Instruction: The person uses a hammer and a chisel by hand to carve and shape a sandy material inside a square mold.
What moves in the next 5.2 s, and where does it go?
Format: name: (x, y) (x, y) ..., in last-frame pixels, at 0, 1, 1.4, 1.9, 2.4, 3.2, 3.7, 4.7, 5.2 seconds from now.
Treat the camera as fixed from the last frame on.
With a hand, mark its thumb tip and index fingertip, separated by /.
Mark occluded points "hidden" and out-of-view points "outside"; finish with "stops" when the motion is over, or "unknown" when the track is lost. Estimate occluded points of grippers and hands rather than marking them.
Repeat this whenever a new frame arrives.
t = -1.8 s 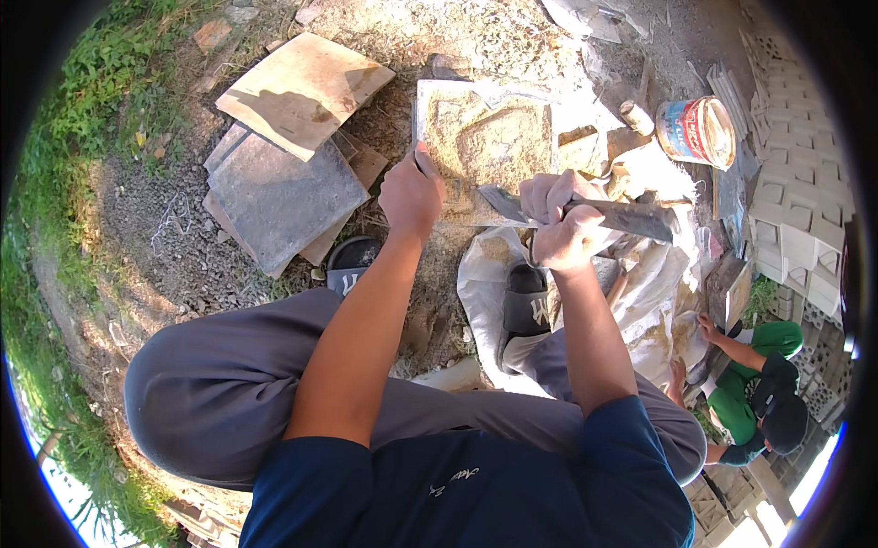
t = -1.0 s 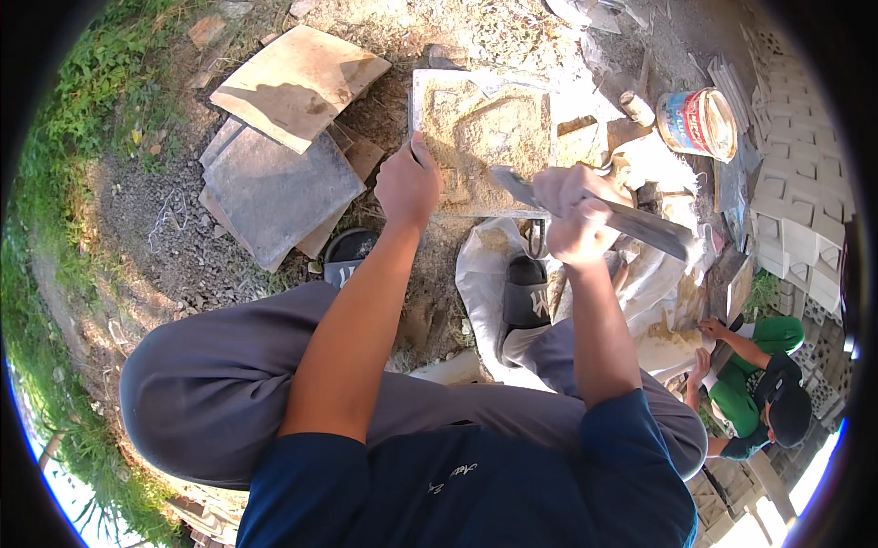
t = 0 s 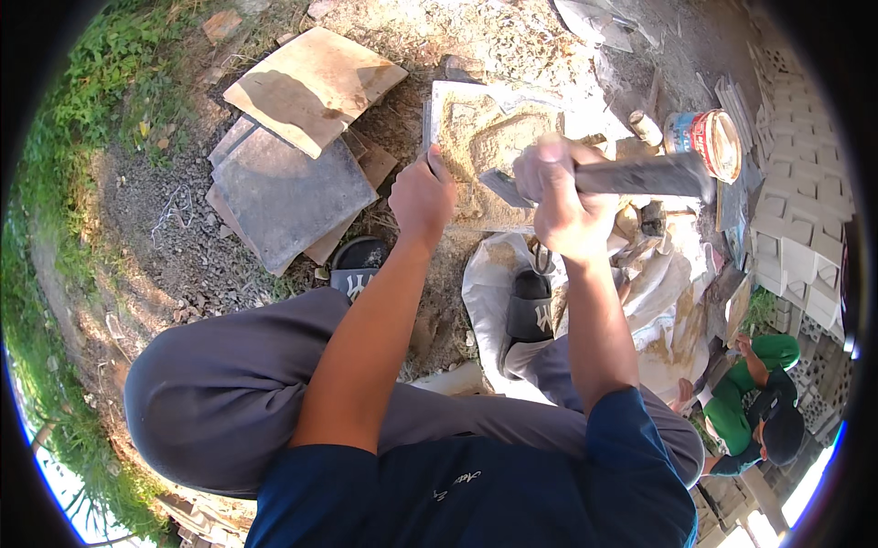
long flat-bladed steel chisel: (583, 179) (521, 94) (572, 121) (580, 125) (575, 103) (553, 38) (536, 16) (549, 26) (522, 15)
left hand: (436, 150)/(435, 164) (438, 158)/(443, 181) stops
right hand: (541, 145)/(535, 181) (490, 57)/(496, 104) (570, 63)/(558, 129) (606, 73)/(576, 112) (592, 66)/(561, 93) (520, 8)/(525, 52) outside/(517, 38) (637, 15)/(551, 26) outside/(527, 2)

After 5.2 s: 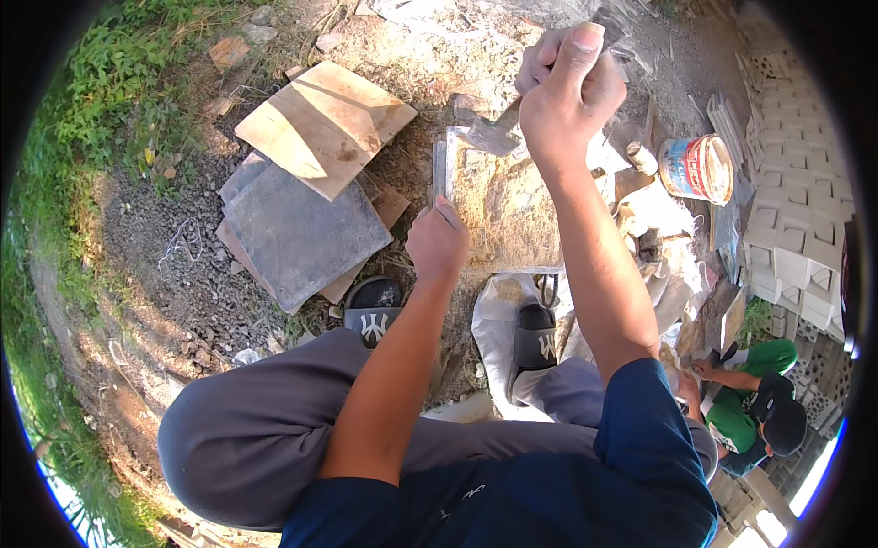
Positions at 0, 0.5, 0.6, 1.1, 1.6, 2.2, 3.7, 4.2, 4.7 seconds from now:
long flat-bladed steel chisel: (546, 79) (542, 114) (526, 98) (514, 91) (510, 99) (368, 89) (475, 92) (515, 116) (489, 137)
left hand: (441, 198)/(447, 225) (447, 198)/(451, 221) (443, 199)/(447, 221) (446, 197)/(447, 221) (491, 154)/(485, 102) (352, 80)/(400, 52) (449, 76)/(483, 89) (513, 114)/(518, 130) (485, 143)/(490, 131)
right hand: (600, 40)/(549, 62) (604, 58)/(598, 44) (593, 40)/(588, 31) (524, 38)/(532, 23) (531, 106)/(529, 72) (549, 178)/(555, 181) (554, 181)/(554, 197) (557, 177)/(556, 191) (553, 181)/(550, 198)

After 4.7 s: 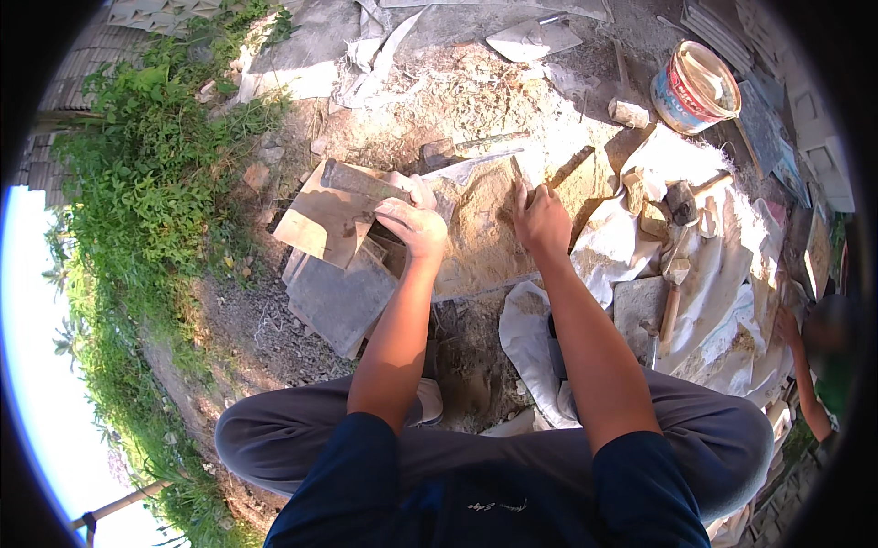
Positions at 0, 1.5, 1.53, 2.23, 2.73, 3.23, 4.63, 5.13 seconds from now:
long flat-bladed steel chisel: (387, 193) (384, 173) (389, 165) (407, 153) (428, 156) (435, 152) (445, 59) (439, 119)
left hand: (368, 205)/(401, 183) (364, 186)/(418, 179) (364, 181)/(418, 176) (382, 167)/(435, 160) (395, 175)/(450, 166) (407, 175)/(454, 168) (407, 43)/(453, 51) (396, 111)/(458, 115)

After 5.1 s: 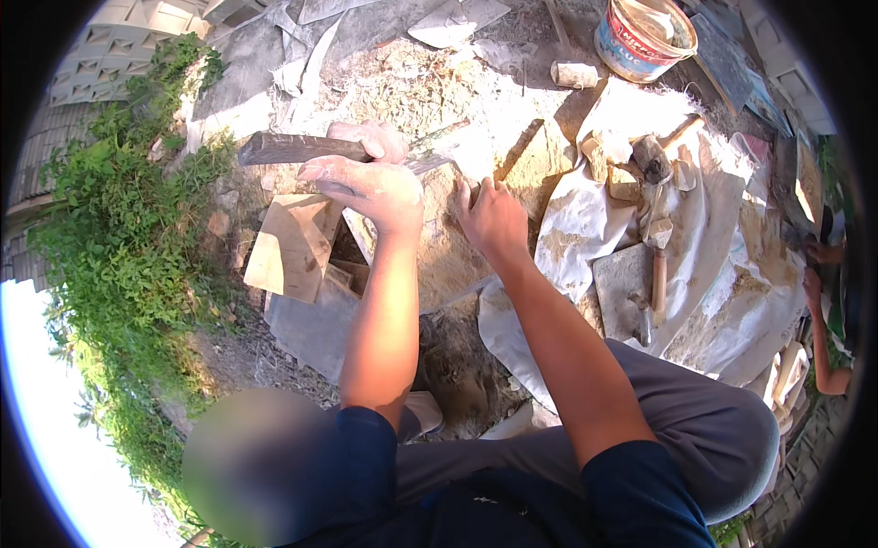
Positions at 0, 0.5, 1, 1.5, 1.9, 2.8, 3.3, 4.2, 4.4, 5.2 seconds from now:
long flat-bladed steel chisel: (343, 151) (350, 167) (368, 165) (381, 161) (395, 186) (425, 210) (391, 212) (379, 222) (380, 231) (395, 214)
left hand: (294, 159)/(367, 138) (341, 154)/(367, 139) (345, 164)/(376, 150) (361, 165)/(398, 165) (390, 185)/(420, 177) (415, 198)/(378, 177) (418, 200)/(378, 184) (392, 203)/(368, 186) stops
right hand: (468, 186)/(490, 194) (470, 185)/(493, 190) (470, 187)/(492, 192) (470, 184)/(492, 191) (469, 189)/(491, 192) (408, 184)/(448, 215) (391, 199)/(431, 230) (365, 203)/(423, 230) (364, 224)/(425, 243) (393, 205)/(446, 225)

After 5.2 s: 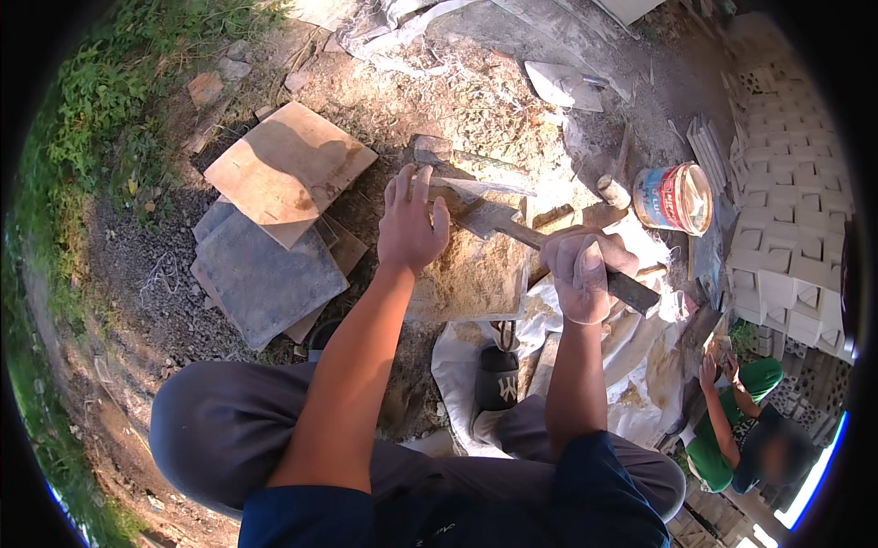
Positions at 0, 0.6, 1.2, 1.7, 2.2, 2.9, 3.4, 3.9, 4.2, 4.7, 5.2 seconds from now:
long flat-bladed steel chisel: (556, 249) (561, 233) (508, 215) (511, 195) (509, 184) (508, 163) (495, 170) (520, 198) (496, 189) (493, 171) (497, 170)
left hand: (438, 199)/(426, 165) (414, 186)/(399, 158) (420, 186)/(400, 160) (418, 188)/(398, 163) (417, 186)/(397, 163) (406, 187)/(404, 193) stops
right hand: (594, 255)/(583, 282) (644, 218)/(615, 226) (519, 207)/(508, 225) (483, 182)/(479, 203) (500, 136)/(505, 196) (468, 109)/(495, 176) (448, 136)/(477, 188) (527, 162)/(539, 213) (470, 159)/(487, 201) (455, 136)/(483, 192) (438, 128)/(469, 179)

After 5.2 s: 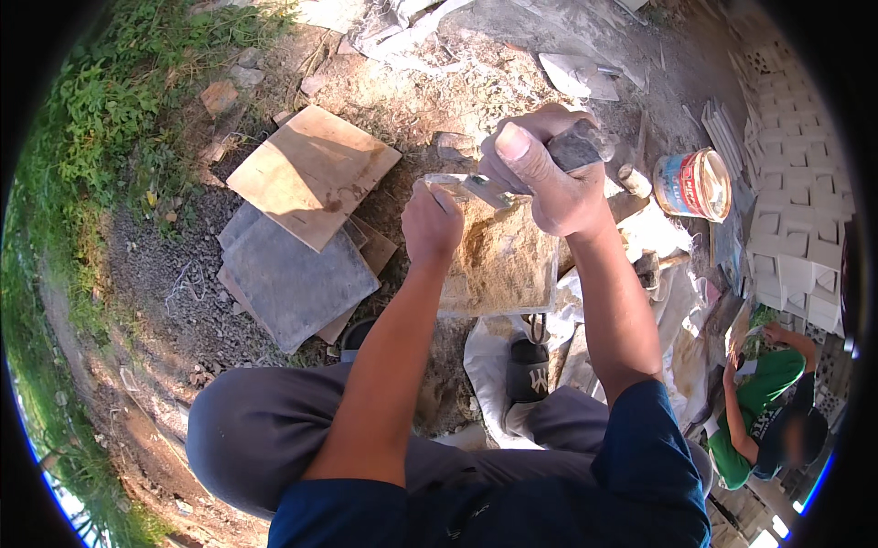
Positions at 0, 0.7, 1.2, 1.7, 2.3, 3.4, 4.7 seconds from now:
long flat-bladed steel chisel: (535, 167) (568, 181) (610, 161) (617, 190) (566, 200) (571, 183) (551, 173)
right hand: (478, 127)/(507, 176) (529, 139)/(548, 193) (702, 134)/(640, 155) (736, 190)/(666, 175) (614, 210)/(573, 208) (654, 140)/(621, 155) (582, 136)/(566, 158)

